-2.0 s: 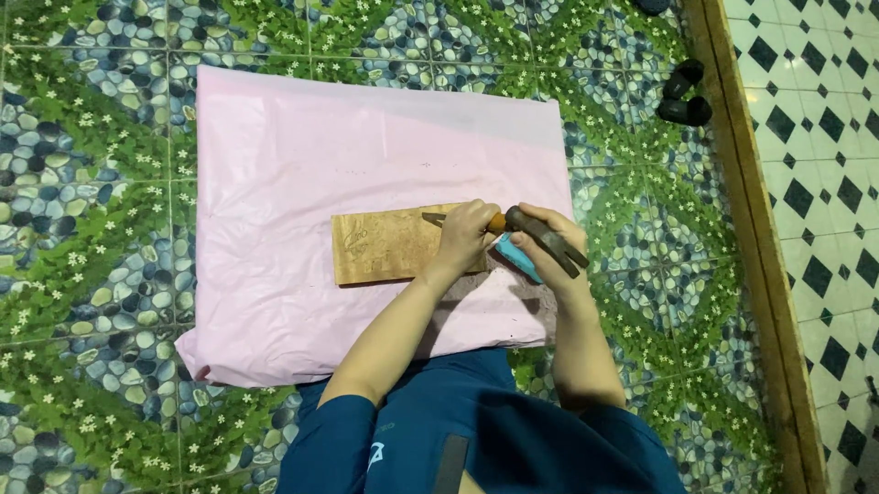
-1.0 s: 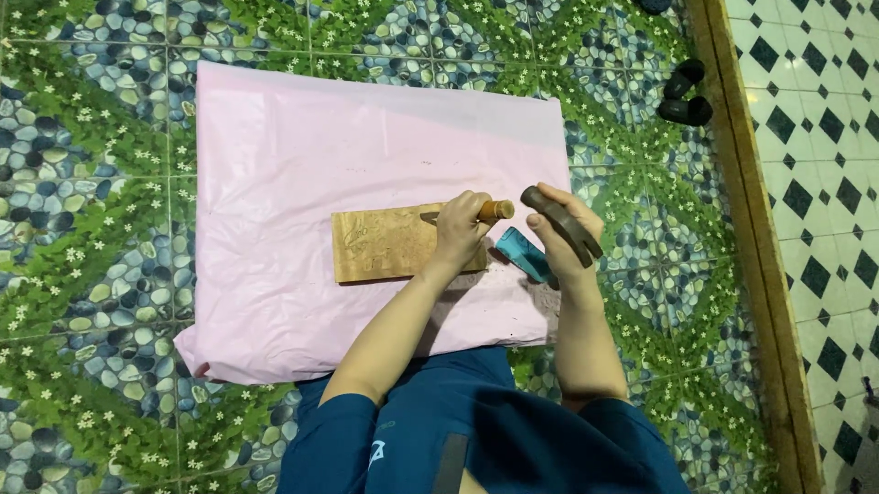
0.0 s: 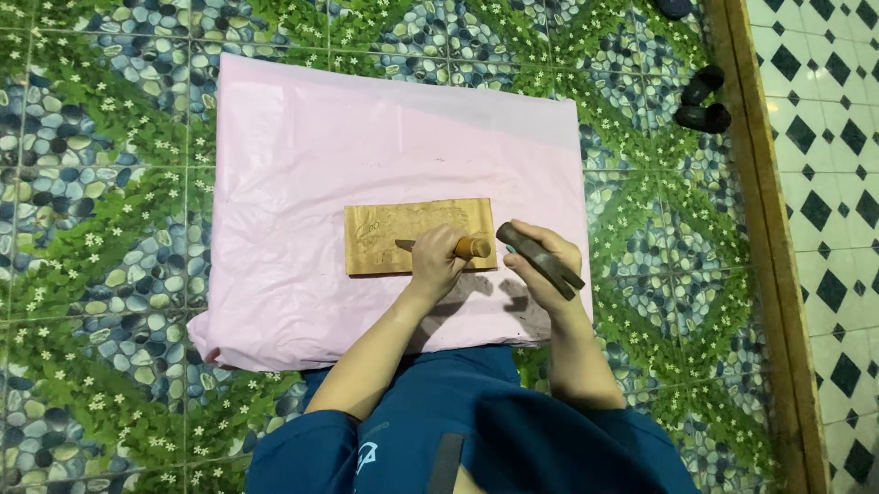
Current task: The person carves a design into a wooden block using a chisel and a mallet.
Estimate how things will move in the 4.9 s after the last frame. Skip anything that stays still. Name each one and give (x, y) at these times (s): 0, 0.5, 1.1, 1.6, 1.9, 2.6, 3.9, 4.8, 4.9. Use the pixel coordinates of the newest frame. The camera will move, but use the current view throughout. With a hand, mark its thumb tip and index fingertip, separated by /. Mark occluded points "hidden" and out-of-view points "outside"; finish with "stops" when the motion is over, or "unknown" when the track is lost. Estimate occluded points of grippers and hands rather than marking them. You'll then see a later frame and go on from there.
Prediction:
metal claw hammer: (541, 258) (537, 262) (527, 269) (518, 253) (515, 255) (525, 246) (544, 256) stops
left hand: (476, 244)/(467, 241) (475, 244)/(464, 245) (474, 246)/(464, 245) (472, 238)/(462, 236) (473, 237)/(461, 235) (470, 229)/(461, 230) (485, 232)/(477, 224) (475, 237)/(466, 227) (477, 238)/(468, 231)
right hand: (498, 257)/(510, 225) (498, 261)/(509, 229) (487, 267)/(497, 235) (478, 254)/(489, 225) (480, 250)/(493, 222) (482, 242)/(495, 212) (504, 251)/(519, 222) (500, 254)/(513, 225) (498, 254)/(511, 225)

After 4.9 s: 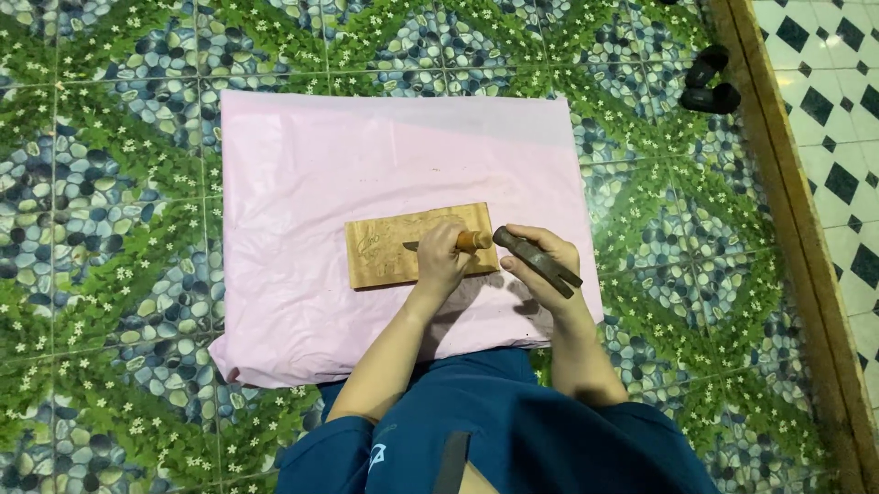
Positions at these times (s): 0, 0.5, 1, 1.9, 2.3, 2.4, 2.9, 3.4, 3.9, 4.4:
chisel with orange wooden handle: (448, 243) (448, 241) (462, 252) (466, 253) (466, 259) (464, 259) (471, 258) (480, 262) (485, 258) (483, 252)
metal claw hammer: (537, 259) (540, 276) (540, 277) (555, 276) (545, 276) (535, 279) (556, 285) (574, 282) stops
left hand: (478, 242)/(468, 236) (475, 240)/(467, 236) (494, 253)/(483, 246) (495, 254)/(480, 251) (497, 256)/(485, 260) (501, 259)/(487, 262) (499, 262)/(487, 259) (506, 261)/(492, 263) (511, 260)/(496, 262) (510, 256)/(497, 258)
right hand: (495, 257)/(506, 227) (502, 277)/(508, 247) (503, 277)/(513, 245) (512, 272)/(527, 244) (503, 275)/(517, 249) (496, 279)/(508, 253) (523, 283)/(530, 263) (529, 285)/(539, 258) (537, 279)/(546, 258) (534, 286)/(543, 261)

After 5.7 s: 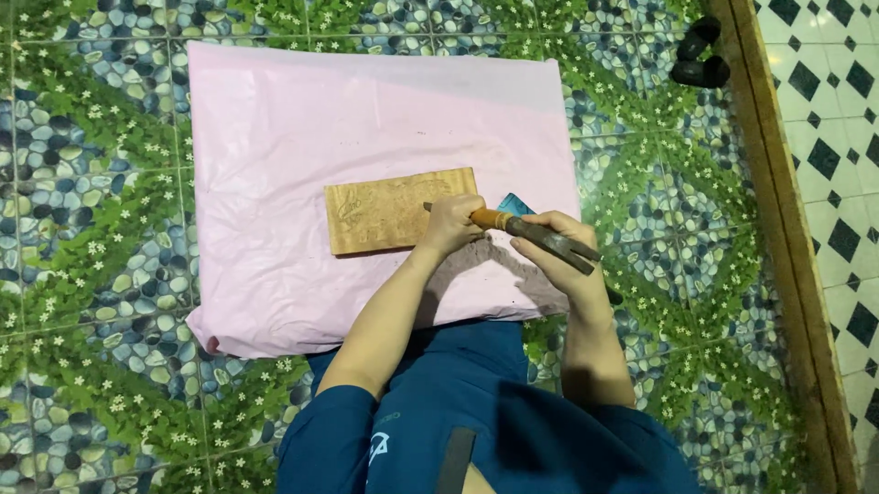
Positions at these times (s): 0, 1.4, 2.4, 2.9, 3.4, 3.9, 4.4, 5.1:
chisel with orange wooden handle: (466, 214) (464, 190) (473, 195) (471, 184) (460, 198) (452, 194) (442, 188) (439, 191)
metal claw hammer: (552, 242) (568, 205) (557, 204) (561, 205) (566, 213) (551, 213) (548, 210) (530, 208)
left hand: (493, 223)/(479, 220) (489, 196)/(472, 195) (494, 196)/(485, 198) (490, 187)/(480, 190) (482, 196)/(470, 200) (476, 193)/(463, 198) (460, 184)/(449, 196) (459, 182)/(452, 196)
right hand: (511, 242)/(523, 219) (526, 195)/(546, 173) (517, 197)/(533, 177) (519, 201)/(536, 183) (522, 207)/(538, 186) (508, 207)/(523, 183) (505, 207)/(521, 182) (488, 206)/(501, 180)

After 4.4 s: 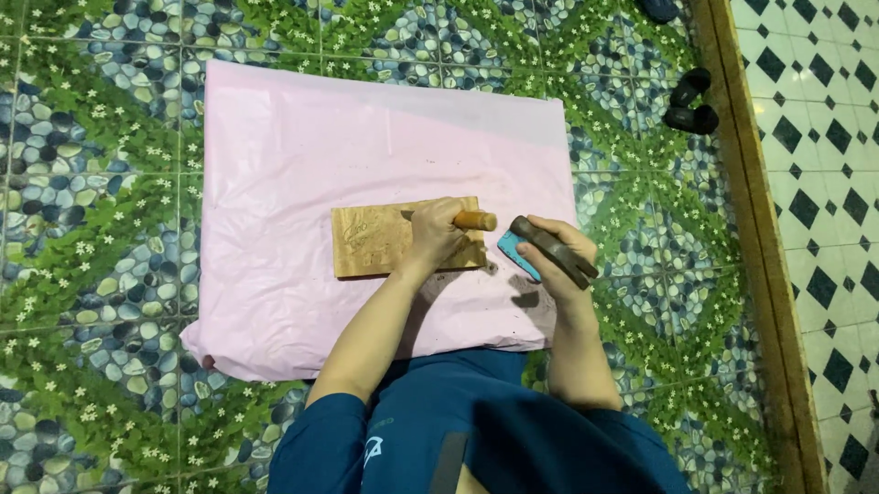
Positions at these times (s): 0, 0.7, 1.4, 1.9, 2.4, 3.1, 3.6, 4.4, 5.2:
chisel with orange wooden handle: (450, 218) (447, 221) (442, 221) (445, 224) (437, 225) (437, 259) (432, 255) (432, 259) (434, 265)
metal claw hammer: (555, 250) (538, 247) (541, 246) (535, 248) (542, 255) (532, 281) (513, 292) (516, 291) (517, 300)
left hand: (468, 216)/(457, 226) (467, 214)/(459, 227) (456, 215)/(451, 229) (464, 218)/(453, 229) (458, 217)/(446, 227) (457, 248)/(446, 261) (459, 246)/(446, 259) (458, 250)/(446, 262) (465, 263)/(458, 266)
right hand: (514, 244)/(531, 221) (497, 242)/(511, 218) (500, 242)/(518, 216) (493, 242)/(509, 217) (502, 248)/(520, 220) (489, 277)/(503, 250) (475, 289)/(484, 260) (475, 289)/(486, 260) (484, 302)/(494, 272)

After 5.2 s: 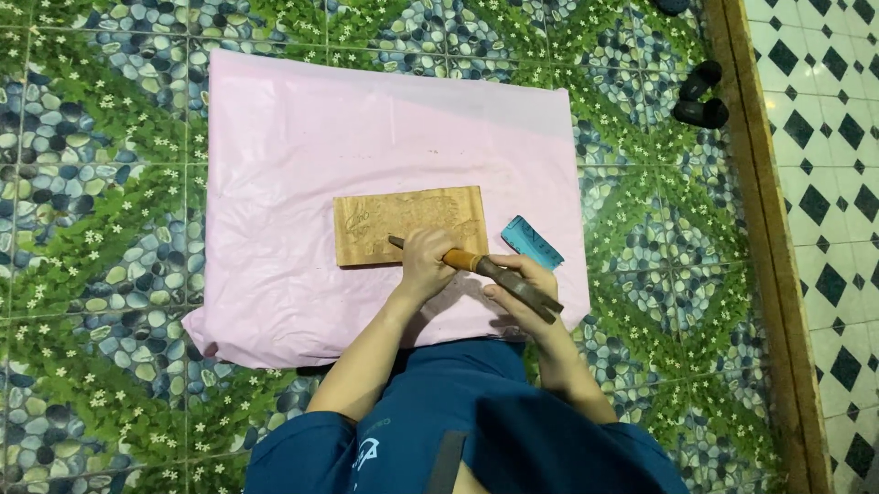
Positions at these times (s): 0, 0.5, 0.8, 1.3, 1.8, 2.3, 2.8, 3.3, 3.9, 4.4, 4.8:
chisel with orange wooden handle: (437, 252) (449, 253) (452, 252) (454, 246) (454, 248) (459, 250) (452, 246) (443, 241) stops
metal claw hammer: (519, 287) (531, 291) (544, 290) (552, 285) (541, 282) (545, 284) (535, 281) (521, 276) (520, 282) (515, 283) (523, 277)
left hand: (467, 250)/(460, 253) (477, 251)/(471, 253) (478, 249)/(470, 252) (478, 244)/(469, 246) (483, 246)/(475, 248) (486, 247)/(478, 250) (474, 246)/(464, 250) (471, 245)/(453, 247) stops
right hand: (486, 288)/(497, 258) (499, 288)/(514, 259) (503, 283)/(519, 256) (510, 283)/(525, 253) (501, 277)/(511, 249) (508, 276)/(519, 251) (497, 271)/(506, 248) (484, 266)/(491, 242) (480, 269)/(489, 244) (476, 271)/(484, 246) (480, 264)/(487, 245)

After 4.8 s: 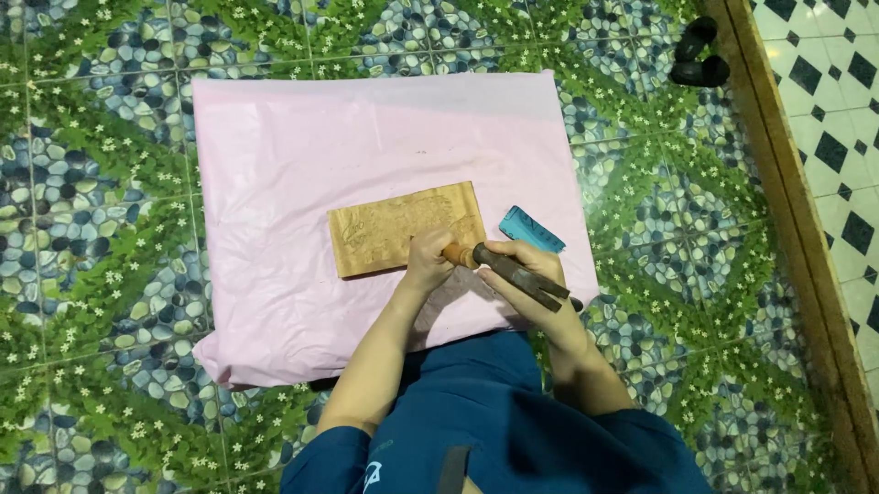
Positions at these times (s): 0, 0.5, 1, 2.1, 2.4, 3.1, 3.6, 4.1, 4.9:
chisel with orange wooden handle: (441, 248) (448, 250) (450, 249) (463, 239) (412, 244) (200, 317) (201, 343) (457, 264) (468, 243)
metal claw hammer: (522, 276) (532, 281) (539, 280) (547, 264) (587, 254) (600, 268) (611, 277) (564, 288) (562, 277)
small table covered in pink sheet: (390, 215) (390, 215) (390, 215) (390, 215) (390, 215) (394, 213) (395, 237) stops
left hand: (474, 252)/(454, 253) (469, 250)/(458, 255) (468, 245)/(457, 253) (487, 235)/(473, 242) (441, 226)/(433, 231) (207, 302)/(215, 310) (221, 327)/(220, 337) (479, 265)/(470, 262) (497, 241)/(484, 238)
right hand: (478, 268)/(482, 248) (489, 275)/(499, 248) (495, 280)/(507, 248) (508, 261)/(519, 234) (541, 254)/(555, 226) (604, 251)/(585, 253) (611, 262)/(593, 259) (530, 305)/(529, 269) (521, 280)/(532, 252)

